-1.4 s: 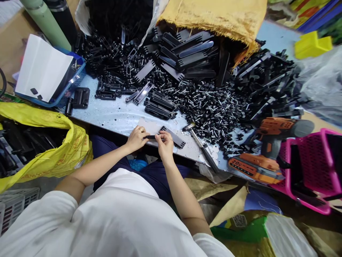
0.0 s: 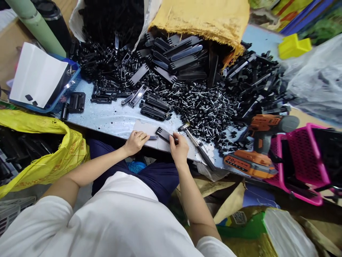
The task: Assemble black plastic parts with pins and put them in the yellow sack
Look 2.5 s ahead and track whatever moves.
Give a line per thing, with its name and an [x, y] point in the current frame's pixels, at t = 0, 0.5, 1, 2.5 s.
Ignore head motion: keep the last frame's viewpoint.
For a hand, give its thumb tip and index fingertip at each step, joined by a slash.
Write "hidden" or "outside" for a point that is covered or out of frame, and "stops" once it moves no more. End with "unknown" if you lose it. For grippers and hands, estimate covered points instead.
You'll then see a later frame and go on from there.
wide black plastic plate with notched ends: [167, 136] [165, 133] [166, 136] [156, 130]
left hand: [145, 139]/[151, 138] [155, 140]/[154, 137] [156, 133]/[155, 125] [155, 126]/[159, 120]
right hand: [171, 137]/[172, 133] [165, 136]/[167, 129] [171, 129]/[168, 125] [157, 133]/[160, 120]

